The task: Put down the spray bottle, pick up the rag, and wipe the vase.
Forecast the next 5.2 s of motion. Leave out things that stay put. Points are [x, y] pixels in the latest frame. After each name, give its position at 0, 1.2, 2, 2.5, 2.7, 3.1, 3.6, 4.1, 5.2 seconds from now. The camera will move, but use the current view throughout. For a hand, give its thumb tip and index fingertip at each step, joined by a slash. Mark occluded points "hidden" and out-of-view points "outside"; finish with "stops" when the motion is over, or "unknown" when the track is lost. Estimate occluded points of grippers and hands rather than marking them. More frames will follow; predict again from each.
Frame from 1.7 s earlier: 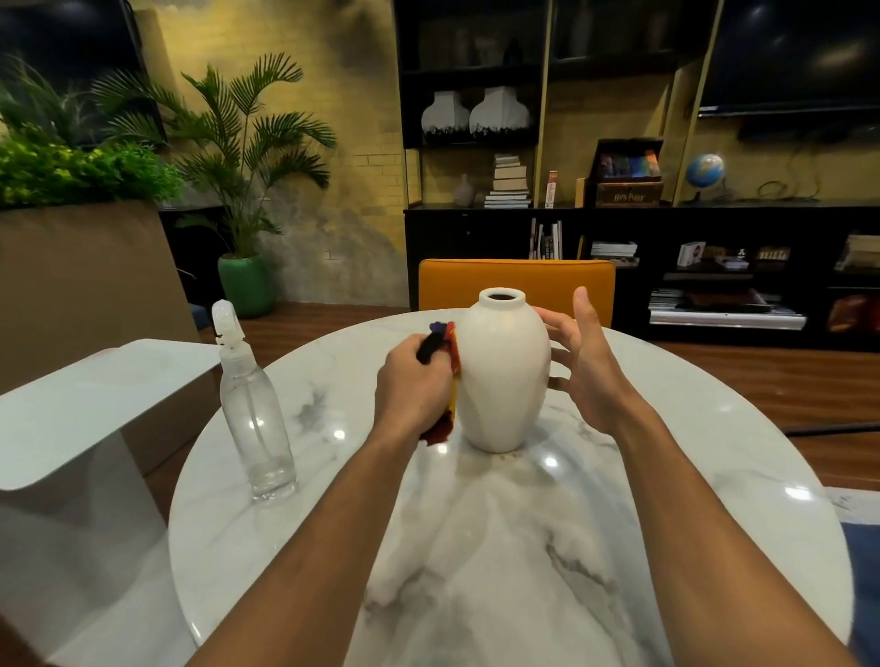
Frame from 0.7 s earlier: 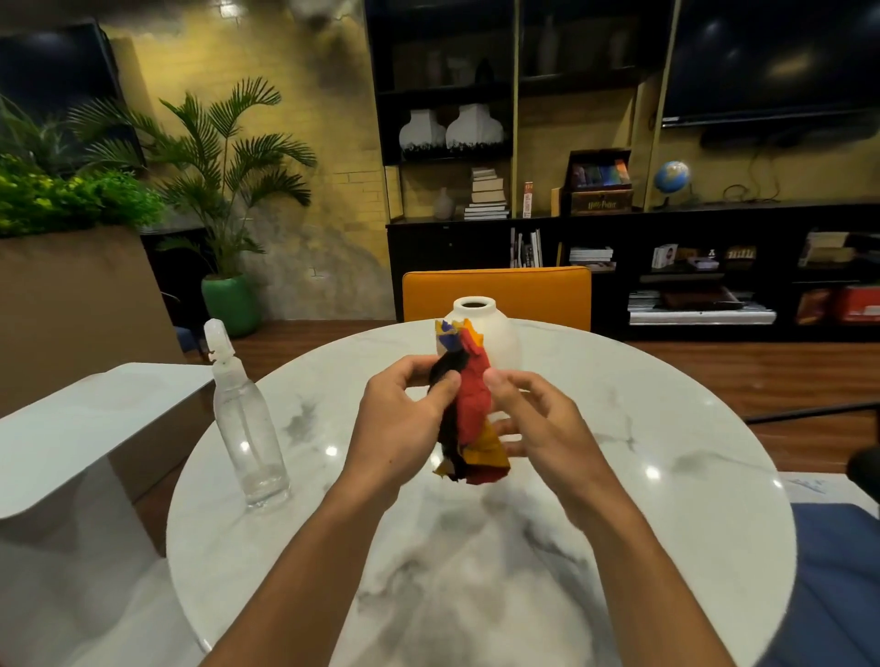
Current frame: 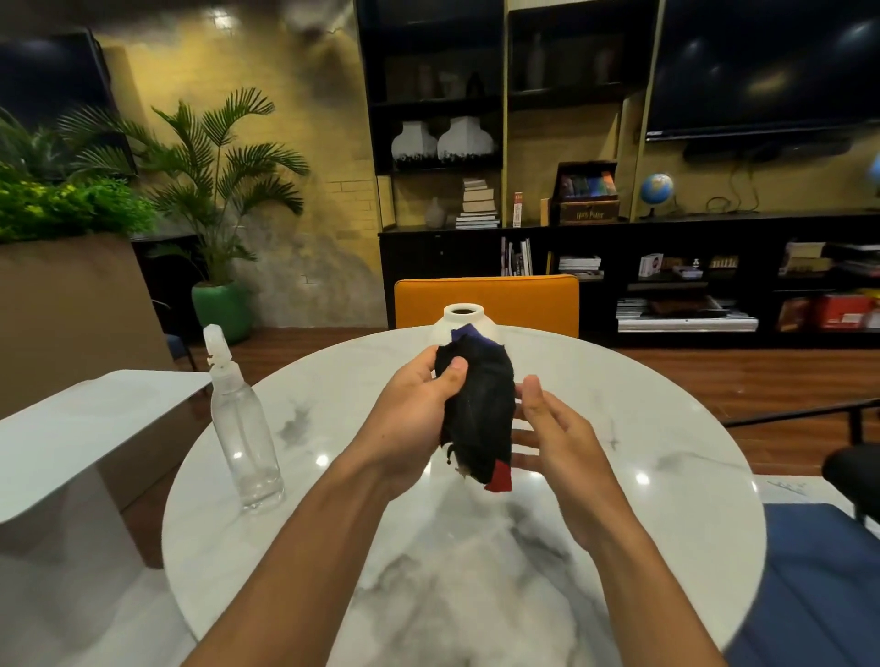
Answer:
white ceramic vase: [463, 319] [467, 378] [437, 376] [449, 365] [462, 367] [465, 371] stops
multicolored rag: [477, 406] [581, 414] [472, 342] [477, 373] [476, 401] [479, 435] [476, 436] [518, 472] [463, 465]
left hand: [459, 362]/[469, 349] [462, 315]/[475, 313] [453, 320]/[469, 311] [457, 314]/[471, 313] [458, 314]/[473, 313] [459, 313]/[474, 314] [459, 315]/[474, 316] [485, 310]/[479, 311] [467, 317]/[474, 327]
right hand: [520, 383]/[502, 391] [604, 393]/[562, 395] [459, 344]/[481, 313] [466, 383]/[494, 347] [470, 412]/[493, 381] [493, 422]/[472, 422] [490, 425]/[466, 431] [545, 438]/[522, 452] [492, 446]/[463, 445]

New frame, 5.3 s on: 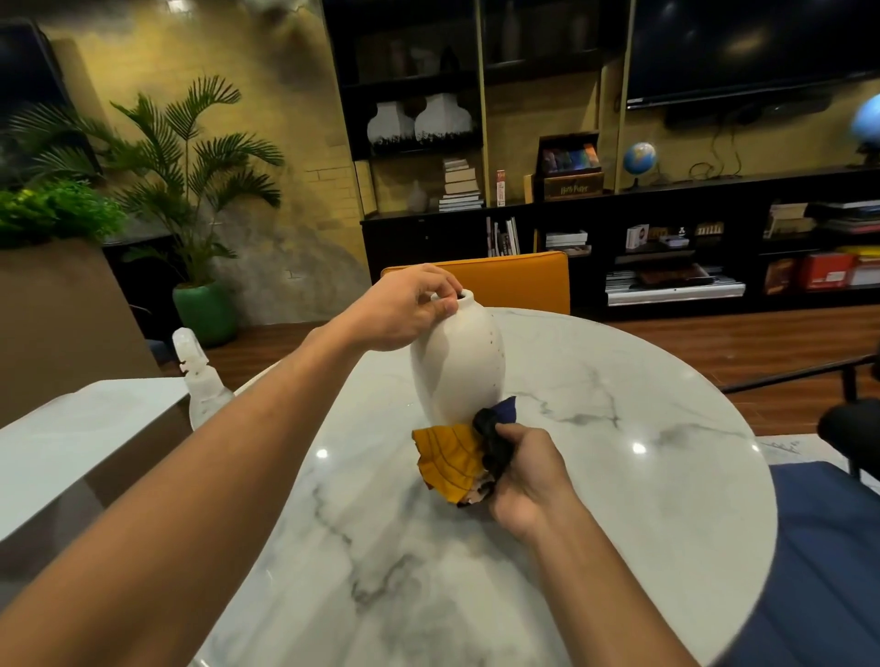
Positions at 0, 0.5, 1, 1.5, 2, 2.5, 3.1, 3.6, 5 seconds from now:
white ceramic vase: [459, 364] [460, 358] [457, 363] [479, 368] [432, 365] [444, 359] [455, 358] [458, 364] [458, 369]
multicolored rag: [463, 455] [440, 419] [454, 457] [442, 357] [457, 340] [469, 377] [461, 416] [428, 476] [449, 487]
left hand: [458, 303]/[464, 312] [456, 303]/[462, 311] [455, 302]/[463, 311] [441, 303]/[460, 303] [435, 300]/[460, 301] [440, 301]/[464, 300] [441, 302]/[464, 299] [439, 301]/[463, 298] [478, 289]/[469, 298]
right hand: [491, 433]/[459, 436] [476, 405]/[440, 400] [477, 426]/[454, 427] [417, 370]/[460, 326] [455, 345]/[481, 299] [479, 376]/[497, 332] [478, 401]/[497, 369] [456, 445]/[476, 422] [473, 448]/[454, 434]

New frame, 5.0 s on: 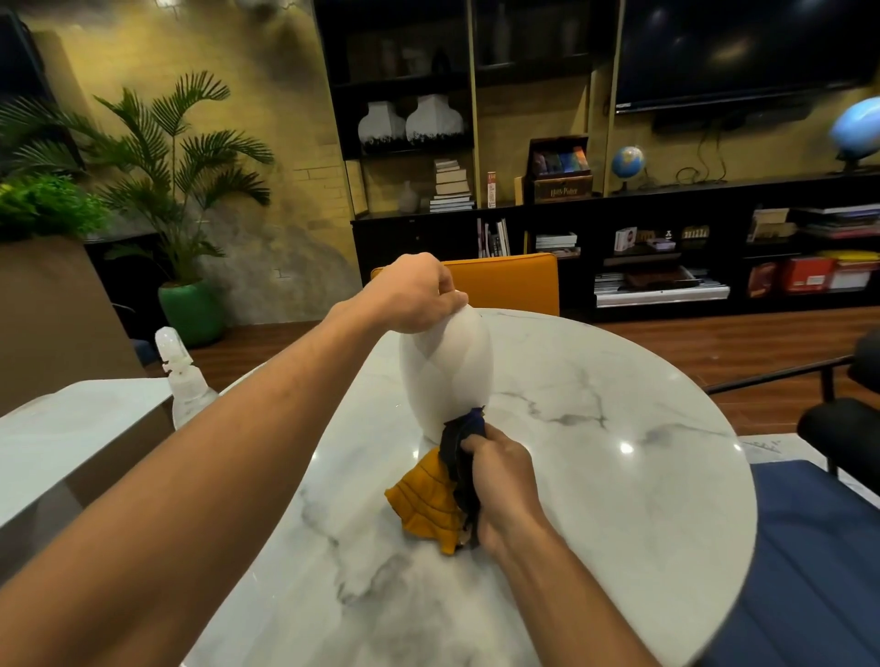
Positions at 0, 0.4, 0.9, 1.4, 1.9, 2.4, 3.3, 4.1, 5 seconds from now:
white ceramic vase: [447, 369] [454, 365] [448, 360] [445, 359] [441, 362] [432, 357] [447, 353] [449, 362] [452, 362]
multicolored rag: [437, 487] [434, 490] [428, 482] [425, 360] [449, 346] [457, 357] [440, 412] [405, 471] [423, 474]
left hand: [467, 289]/[458, 298] [458, 293]/[460, 294] [440, 302]/[454, 298] [422, 298]/[447, 295] [433, 301]/[450, 304] stops
right hand: [461, 448]/[442, 434] [455, 448]/[440, 424] [458, 427]/[464, 385] [428, 337]/[460, 291] [428, 375]/[457, 304] [441, 389]/[476, 323] [444, 413]/[475, 366] [439, 443]/[463, 421] [456, 451]/[453, 422]

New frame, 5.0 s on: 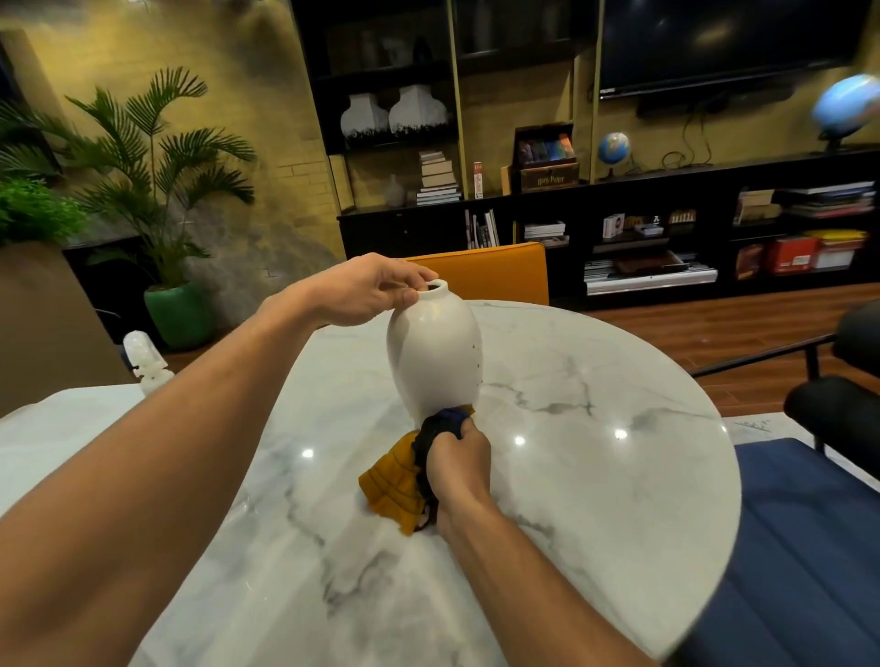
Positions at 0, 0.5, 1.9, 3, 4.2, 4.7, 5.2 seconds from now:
multicolored rag: [410, 469] [409, 471] [433, 339] [440, 411] [413, 482] [423, 488] [434, 483]
left hand: [416, 296]/[436, 308] [454, 282]/[446, 289] [424, 287]/[445, 297] [426, 287]/[451, 293] [454, 282]/[446, 294] [431, 287]/[437, 294] [436, 283]/[438, 288]
right hand: [442, 444]/[439, 415] [445, 440]/[438, 417] [409, 370]/[447, 302] [436, 417]/[475, 373] [441, 451]/[427, 442] [437, 447]/[426, 440] [447, 440]/[440, 423]

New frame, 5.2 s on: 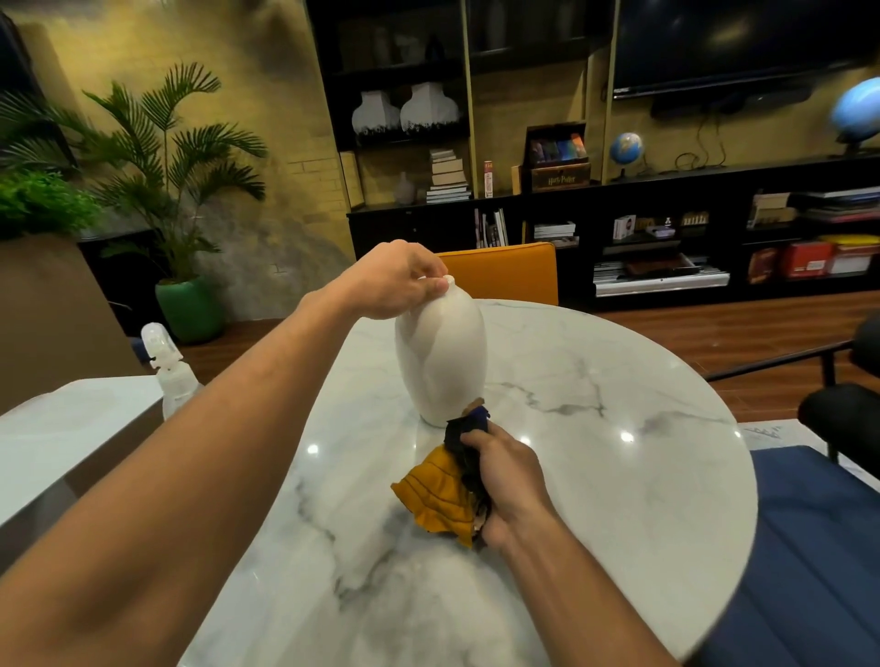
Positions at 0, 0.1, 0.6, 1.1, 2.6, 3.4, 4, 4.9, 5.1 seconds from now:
white ceramic vase: [441, 352] [442, 352] [433, 350] [425, 355] [432, 330] [435, 344] [440, 349] [457, 347] [460, 342]
multicolored rag: [444, 481] [445, 479] [470, 336] [461, 336] [439, 357] [388, 405] [425, 451] [412, 370] [425, 369]
left hand: [450, 281]/[452, 285] [446, 282]/[451, 287] [418, 262]/[448, 296] [415, 259]/[448, 293] [417, 268]/[451, 288] [417, 270]/[451, 288] [462, 279]/[453, 289] [449, 287]/[448, 305] [449, 286]/[448, 305]
right hand: [458, 438]/[452, 421] [460, 433]/[453, 413] [486, 307]/[500, 276] [440, 394]/[442, 323] [409, 353]/[465, 321] [413, 396]/[411, 380] [458, 408]/[441, 392] [403, 427]/[423, 344] [418, 416]/[428, 338]

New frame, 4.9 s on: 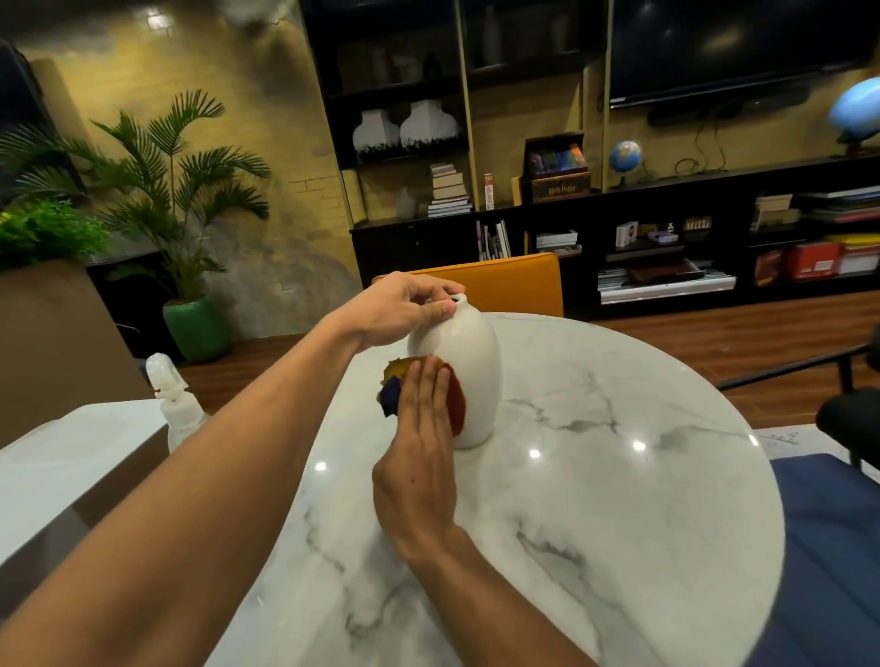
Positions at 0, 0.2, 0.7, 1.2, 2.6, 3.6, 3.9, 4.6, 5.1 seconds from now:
white ceramic vase: [465, 367] [467, 362] [439, 357] [453, 368] [463, 333] [441, 342] [441, 365] [462, 369] [454, 374]
multicolored rag: [419, 392] [433, 390] [475, 363] [491, 351] [483, 417] [535, 399] [540, 391] [550, 385] [518, 404]
left hand: [454, 306]/[454, 325] [454, 305]/[454, 325] [450, 296]/[468, 304] [451, 299]/[468, 306] [444, 242]/[451, 276] [425, 246]/[429, 274] [436, 275]/[436, 303] [476, 288]/[465, 305] [370, 265]/[364, 263]
right hand: [412, 451]/[430, 365] [427, 439]/[435, 359] [451, 345]/[489, 315] [487, 291]/[469, 309] [494, 378]/[472, 375] [559, 360]/[539, 361] [567, 353]/[550, 354] [581, 352]/[563, 354] [543, 329]/[515, 352]

